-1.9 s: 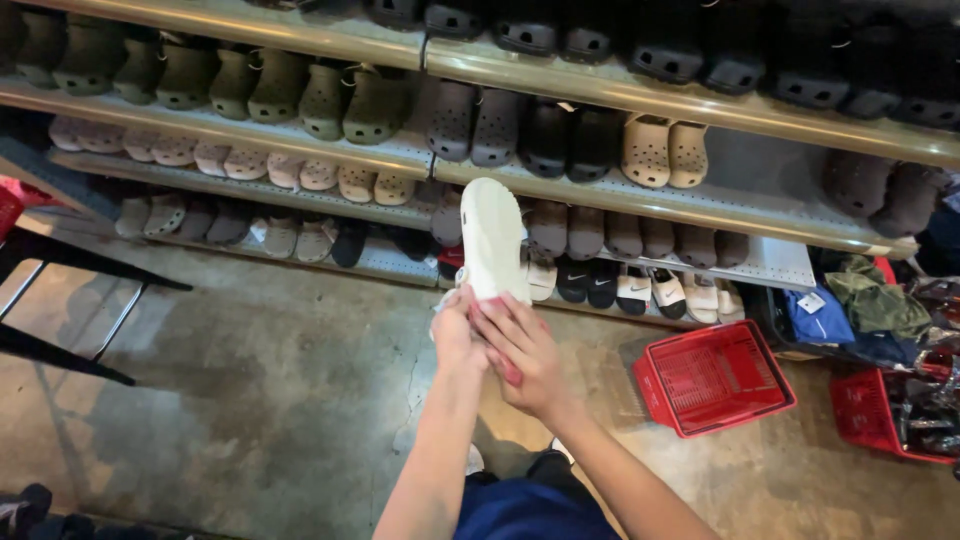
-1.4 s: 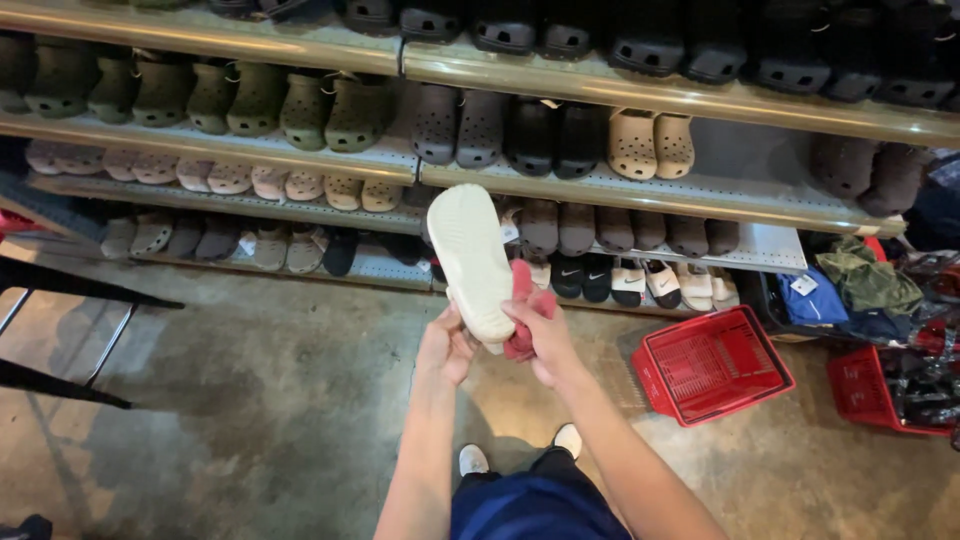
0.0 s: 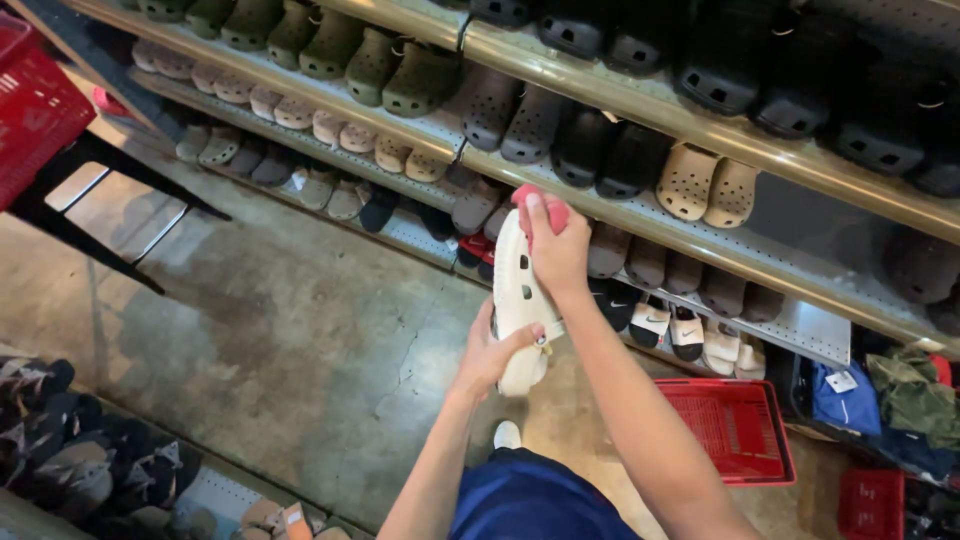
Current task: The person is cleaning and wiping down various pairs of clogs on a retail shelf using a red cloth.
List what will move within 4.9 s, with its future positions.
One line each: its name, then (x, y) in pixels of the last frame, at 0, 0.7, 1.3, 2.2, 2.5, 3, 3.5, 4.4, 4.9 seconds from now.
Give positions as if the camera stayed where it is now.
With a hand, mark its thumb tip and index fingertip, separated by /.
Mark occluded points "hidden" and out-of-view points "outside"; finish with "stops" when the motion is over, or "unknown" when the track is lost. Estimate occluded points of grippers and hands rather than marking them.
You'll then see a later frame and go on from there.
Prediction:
white clog with yellow tag: (518, 293) (509, 260) (525, 260) (494, 292) (516, 266) (514, 263) (514, 273) (463, 267) (462, 302)
white clog with white tag: (525, 368) (455, 280) (454, 315) (487, 336) (437, 257) (487, 326) (463, 280) (480, 327) (500, 370)
red cloth: (542, 213) (578, 231) (522, 273) (555, 257) (558, 281) (566, 264) (559, 263) (508, 262) (533, 288)
left hand: (553, 333)/(519, 296) (480, 295)/(460, 297) (514, 325)/(494, 294) (493, 328)/(470, 289) (515, 337)/(499, 306) (457, 279)/(458, 289) (472, 288)/(480, 285) (466, 288)/(439, 253) (503, 322)/(500, 297)
right hand: (524, 197)/(518, 204) (538, 220)/(577, 195) (505, 263)/(505, 231) (522, 254)/(540, 237) (527, 263)/(522, 267) (531, 263)/(537, 262) (526, 265)/(535, 266) (493, 275)/(507, 285) (489, 288)/(503, 299)

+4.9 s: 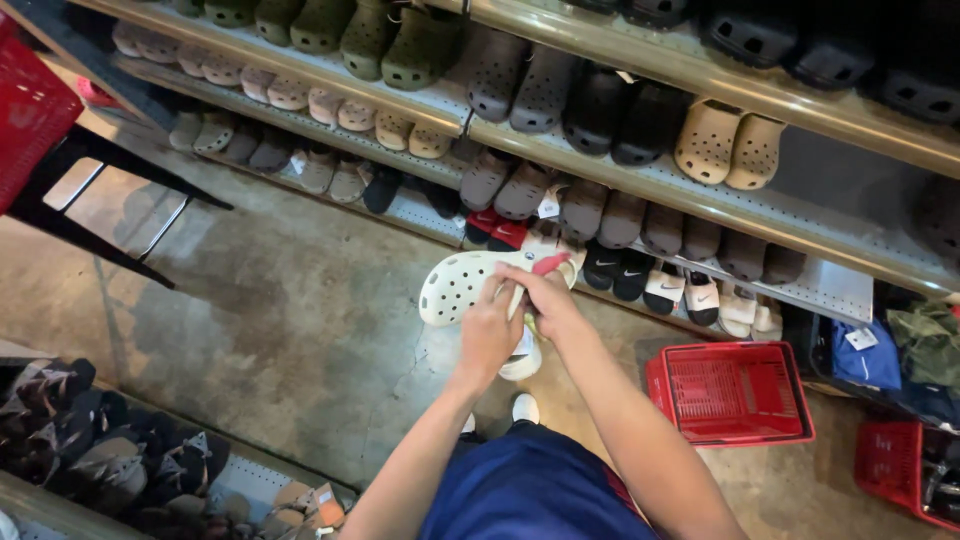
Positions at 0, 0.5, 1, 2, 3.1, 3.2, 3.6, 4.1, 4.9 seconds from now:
white clog with yellow tag: (477, 285) (511, 266) (485, 258) (499, 290) (446, 255) (435, 258) (435, 273) (442, 253) (489, 229)
white clog with white tag: (521, 353) (540, 319) (483, 338) (513, 371) (481, 336) (475, 345) (485, 364) (465, 341) (491, 294)
red cloth: (549, 266) (586, 258) (588, 260) (496, 235) (615, 230) (532, 264) (481, 307) (509, 265) (543, 290)
left hand: (521, 304)/(517, 279) (509, 294)/(442, 241) (483, 259)/(464, 258) (459, 260)/(468, 276) (372, 240)/(385, 252) (371, 244)/(389, 256) (376, 248)/(387, 261) (378, 234)/(402, 242) (451, 245)/(476, 252)
right hand: (504, 268)/(519, 278) (546, 238)/(547, 251) (578, 233)/(583, 235) (508, 255)/(499, 250) (620, 232)/(626, 219) (520, 252)/(517, 252) (472, 309)/(472, 309) (502, 274)/(508, 265) (559, 276)/(547, 264)

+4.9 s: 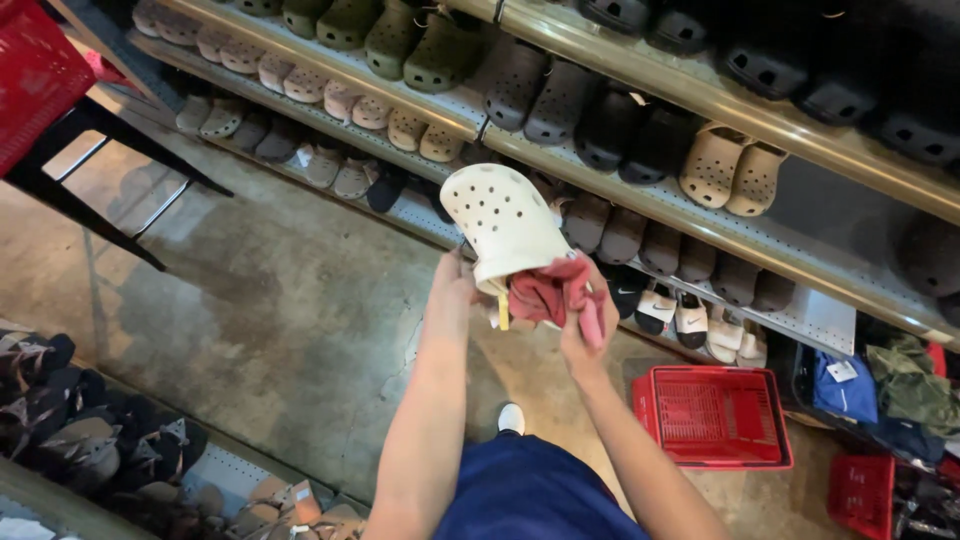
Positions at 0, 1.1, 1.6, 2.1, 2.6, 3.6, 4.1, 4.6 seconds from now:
white clog with yellow tag: (507, 233) (416, 362) (316, 339) (201, 345) (180, 295) (151, 213) (179, 214) (112, 231)
white clog with white tag: (492, 300) (435, 252) (344, 256) (253, 244) (197, 172) (200, 132) (186, 126) (195, 167)
red cloth: (555, 295) (533, 225) (378, 221) (246, 185) (176, 139) (149, 104) (181, 161) (111, 120)
left hand: (456, 248)/(480, 258) (436, 258)/(427, 257) (339, 242)/(355, 245) (228, 238)/(261, 239) (160, 189)/(182, 191) (179, 157)/(185, 155) (153, 138)/(185, 137) (164, 149)/(181, 143)
right hand: (572, 283)/(561, 271) (524, 213)/(541, 199) (370, 218)/(364, 193) (221, 245)/(202, 224) (182, 186)/(145, 162) (144, 64)/(181, 40) (179, 132)/(213, 115) (123, 78)/(99, 85)

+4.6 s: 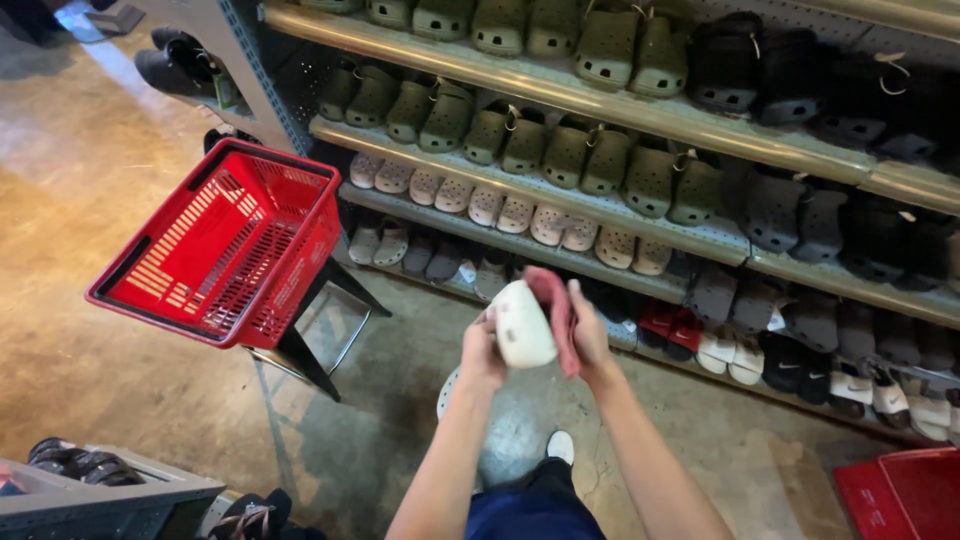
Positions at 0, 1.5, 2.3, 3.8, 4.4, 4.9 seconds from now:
white clog with yellow tag: (450, 393) (453, 320) (519, 420) (428, 388) (443, 376) (504, 419)
white clog with white tag: (521, 322) (520, 351) (516, 301) (469, 327) (502, 295) (518, 279)
red cloth: (557, 315) (547, 346) (543, 280) (505, 319) (553, 278) (532, 273)
left hand: (497, 309)/(495, 299) (510, 305)/(516, 313) (486, 300)/(486, 306) (483, 309)/(499, 315) (512, 306)/(509, 301) (491, 285)/(506, 298)
right hand: (577, 278)/(534, 282) (533, 307)/(531, 317) (525, 287)/(528, 270) (506, 307)/(506, 285) (535, 264)/(562, 244) (510, 281)/(508, 253)

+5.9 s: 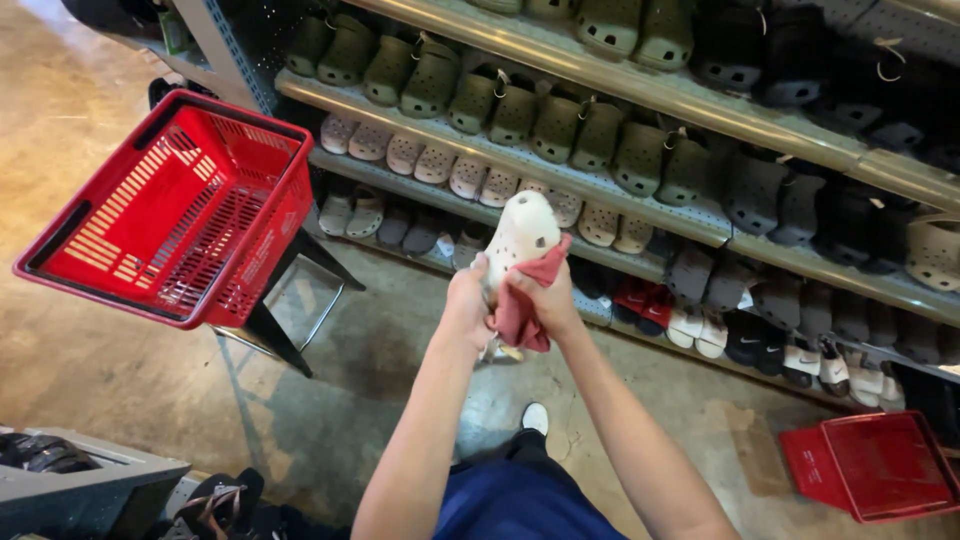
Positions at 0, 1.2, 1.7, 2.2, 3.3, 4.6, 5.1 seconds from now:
white clog with yellow tag: (502, 351) (422, 380) (429, 369) (436, 358) (448, 359) (487, 377) (441, 378)
white clog with white tag: (521, 252) (505, 258) (482, 261) (475, 268) (458, 276) (492, 296) (483, 297)
red cloth: (528, 297) (572, 315) (552, 324) (553, 340) (480, 298) (543, 300) (549, 294)
left hand: (474, 250)/(489, 268) (511, 282)/(513, 280) (501, 298)/(502, 291) (501, 303)/(498, 295) (489, 300)/(484, 298) (482, 299)/(435, 275) (516, 328)/(504, 321)
right hand: (502, 278)/(527, 248) (565, 294)/(554, 306) (523, 334)/(532, 298) (533, 322)/(530, 305) (494, 305)/(491, 295) (541, 304)/(545, 271) (532, 294)/(532, 265)

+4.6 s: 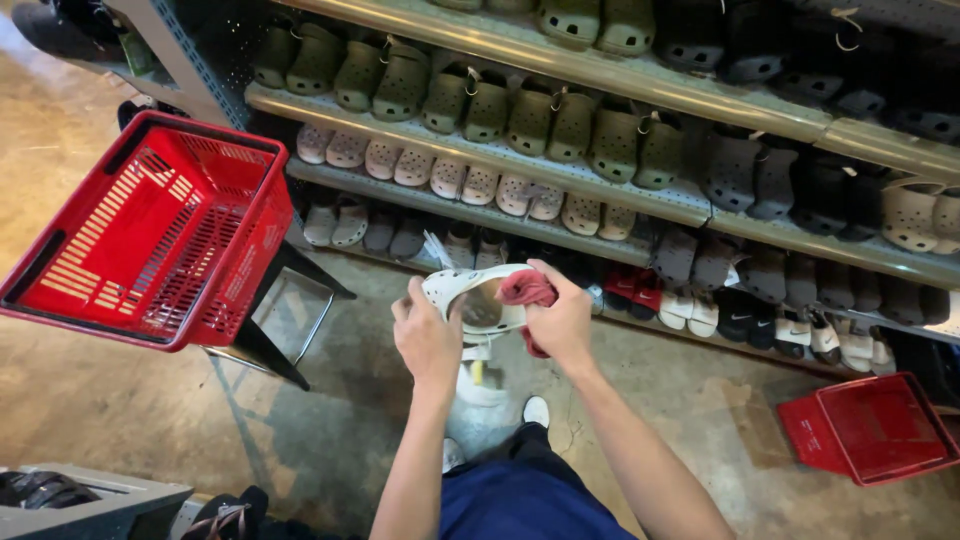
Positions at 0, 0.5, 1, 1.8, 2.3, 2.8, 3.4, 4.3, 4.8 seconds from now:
white clog with yellow tag: (478, 378) (431, 383) (471, 396) (438, 356) (422, 337) (428, 318) (474, 307) (480, 281) (487, 291)
white clog with white tag: (477, 297) (467, 299) (493, 280) (465, 253) (459, 239) (468, 242) (429, 242) (417, 297) (417, 296)
red cloth: (528, 297) (532, 290) (529, 292) (547, 294) (467, 355) (479, 353) (491, 350) (511, 342) (506, 336)
left hand: (467, 301)/(418, 281) (503, 327)/(490, 321) (514, 329)/(509, 325) (468, 255)/(462, 258) (454, 228)/(450, 225) (477, 255)/(454, 237) (418, 230)/(392, 220) (467, 284)/(432, 276) (476, 295)/(434, 280)
right hand: (526, 301)/(527, 268) (515, 291)/(512, 263) (517, 291)/(528, 238) (538, 282)/(532, 284) (479, 361)/(465, 332) (456, 301)/(472, 275) (484, 330)/(475, 318) (497, 345)/(515, 317) (486, 339)/(533, 270)

